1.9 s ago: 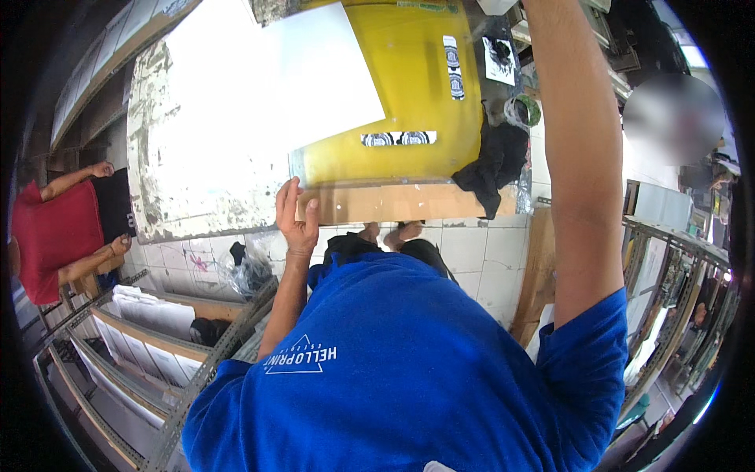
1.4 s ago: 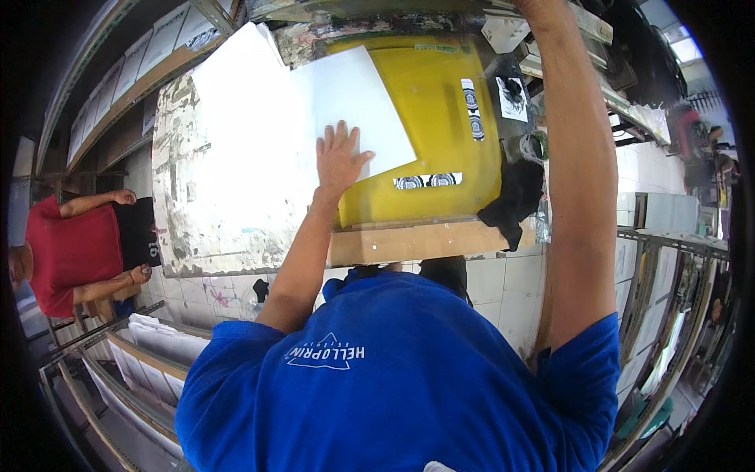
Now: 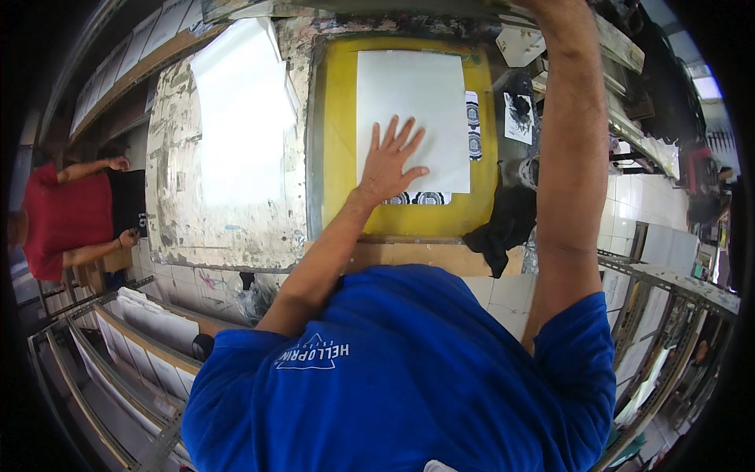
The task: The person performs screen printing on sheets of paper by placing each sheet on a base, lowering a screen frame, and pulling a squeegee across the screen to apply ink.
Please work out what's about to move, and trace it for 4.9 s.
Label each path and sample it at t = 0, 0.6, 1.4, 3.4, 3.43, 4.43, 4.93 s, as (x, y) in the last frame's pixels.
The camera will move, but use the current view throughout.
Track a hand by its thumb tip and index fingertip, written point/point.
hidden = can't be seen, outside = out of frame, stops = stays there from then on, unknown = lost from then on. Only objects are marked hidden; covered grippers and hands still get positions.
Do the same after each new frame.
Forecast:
red screen printing frame: hidden (465, 96) (489, 67) (404, 112) (404, 111) (406, 93) outside
ink-stained red squeegee: hidden (470, 99) (403, 51) (412, 38) (412, 35) (433, 160) hidden
white paper sheet: (413, 122) (428, 159) stops
black rag: (505, 227) (505, 227) (532, 233) (510, 216) stops
left hand: (426, 168)/(417, 126) (455, 228)/(466, 180) (507, 248)/(523, 209) (366, 227)/(324, 194) (366, 227)/(324, 193) (355, 206)/(302, 176) (319, 50)/(293, 42)
right hand: outside (391, 115)/(403, 70) (374, 95)/(393, 58) (406, 48)/(391, 20) (405, 44)/(391, 16) (425, 166)/(399, 132) outside

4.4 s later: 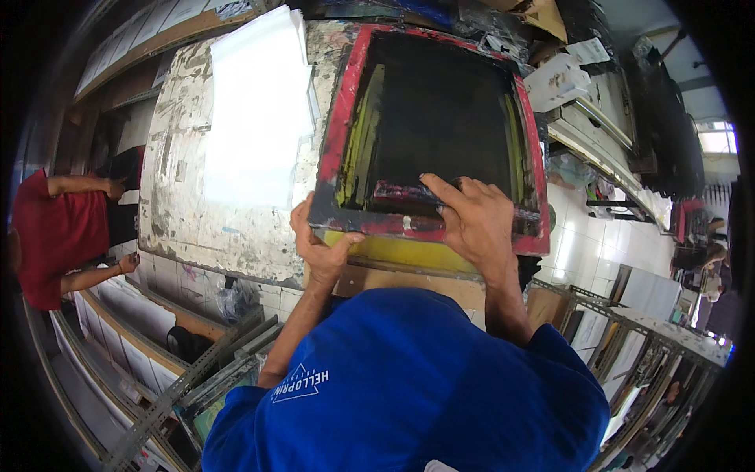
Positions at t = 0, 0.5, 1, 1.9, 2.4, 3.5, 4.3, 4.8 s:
red screen printing frame: (436, 130) (468, 45) (471, 19) outside outside (464, 8) (526, 65) (518, 71)
white paper sheet: (443, 195) (443, 195) (422, 159) (277, 171) (235, 187) stops
white paper sheet: hidden hidden hidden hidden hidden (307, 146) (428, 152) (427, 153)
left hand: (365, 233)/(314, 194) (356, 66)/(330, 52) (388, 82)/(385, 73) (185, 169)/(181, 167) (219, 176)/(209, 170) (346, 197)/(338, 172) (444, 218)/(457, 195) (445, 218)/(457, 193)
right hand: (443, 206)/(426, 170) (507, 47)/outside (521, 22)/outside (502, 8)/outside (510, 3)/outside outside (506, 2)/outside (502, 2)/outside

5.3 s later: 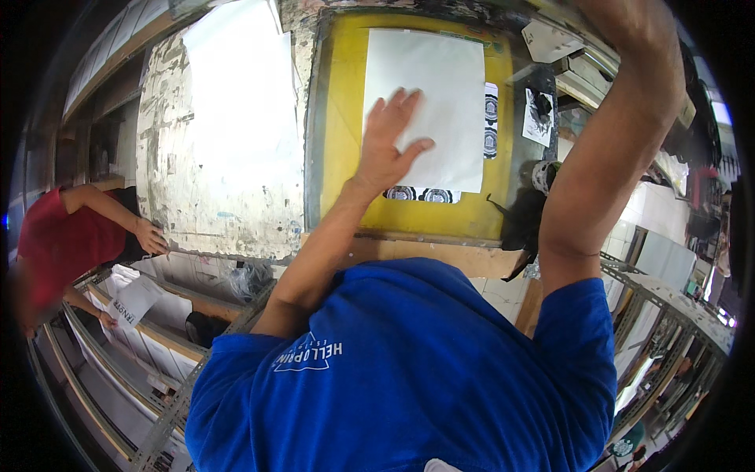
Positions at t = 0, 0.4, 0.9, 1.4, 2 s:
red screen printing frame: (432, 55) (407, 83) (417, 98) (412, 97) (416, 103)
ink-stained red squeegee: hidden (444, 141) (426, 170) (429, 42) outside
left hand: (429, 146)/(416, 99) (340, 187)/(278, 134) (352, 211)/(321, 178) (356, 220)/(322, 183) (356, 220)/(319, 184)

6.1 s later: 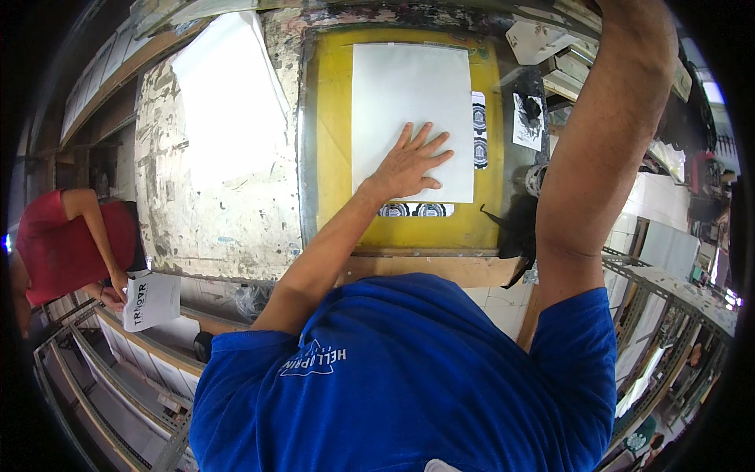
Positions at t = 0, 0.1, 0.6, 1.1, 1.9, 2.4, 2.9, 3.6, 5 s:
red screen printing frame: (448, 4) (446, 4) (362, 25) (406, 118) (401, 114) (403, 119) (407, 106) outside outside
ink-stained red squeegee: hidden hidden hidden (419, 194) (417, 54) (415, 23) (426, 130) hidden hidden
white paper sheet: (413, 123) (413, 123) (406, 126) (406, 126) (406, 126) (406, 126) (406, 126) (406, 126) (368, 110)
left hand: (438, 187)/(451, 152) (438, 189)/(451, 154) (419, 173)/(376, 96) (347, 232)/(307, 195) (351, 237)/(318, 203) (353, 238)/(317, 204) (347, 232)/(303, 201) (330, 40)/(318, 34) (290, 83)/(289, 81)
right hand: outside outside outside (409, 193)/(396, 158) (414, 60)/(394, 28) (408, 27)/(388, 7) (426, 137)/(396, 110) outside unknown

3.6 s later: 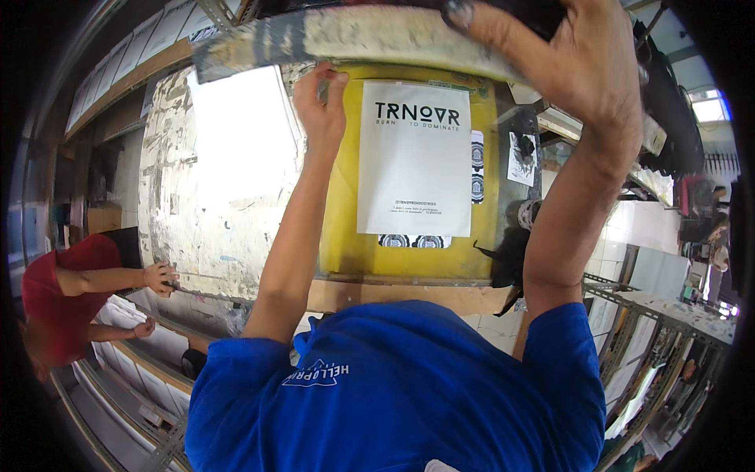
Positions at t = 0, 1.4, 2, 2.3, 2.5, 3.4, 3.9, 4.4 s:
red screen printing frame: (401, 26) outside outside outside outside outside (420, 37) (425, 43)
white paper sheet: (415, 159) (385, 148) (220, 203) (120, 293) stops
white paper sheet: hidden hidden hidden (233, 123) (233, 126) (308, 149) (410, 149) (413, 161)
left hand: (344, 76)/(332, 68) (299, 113)/(298, 110) (159, 234)/(154, 235) (265, 144)/(253, 137) (279, 142)/(272, 137) (339, 186)/(330, 161) (431, 208)/(436, 178) (432, 221)/(439, 191)
right hand: (478, 30)/outside outside outside outside outside outside outside outside

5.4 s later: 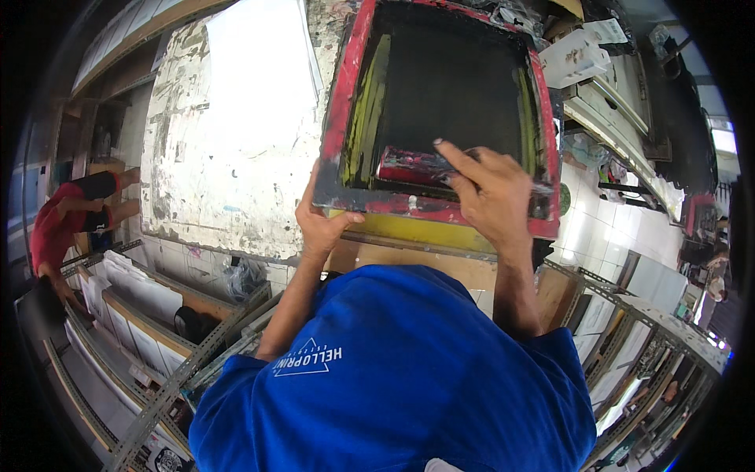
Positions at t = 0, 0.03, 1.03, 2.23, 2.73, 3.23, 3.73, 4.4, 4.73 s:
red screen printing frame: (446, 106) (446, 108) (431, 113) (452, 73) outside outside outside outside outside
ink-stained red squeegee: (460, 175) (458, 178) (455, 42) (466, 119) hidden hidden hidden outside outside
white paper sheet: hidden hidden hidden (428, 182) (428, 182) (450, 105) (332, 103) (234, 157) (234, 157)
left hand: (366, 213)/(320, 159) (366, 217)/(323, 165) (366, 225)/(335, 184) (343, 162)/(274, 115) (388, 44)/(381, 33) (386, 43)/(385, 42) (230, 109)/(235, 107) (242, 97)/(224, 89) (305, 80)/(297, 76)
right hand: (456, 181)/(445, 145) (450, 183)/(439, 148) (448, 46)/(438, 16) (501, 145)/(480, 79) unknown

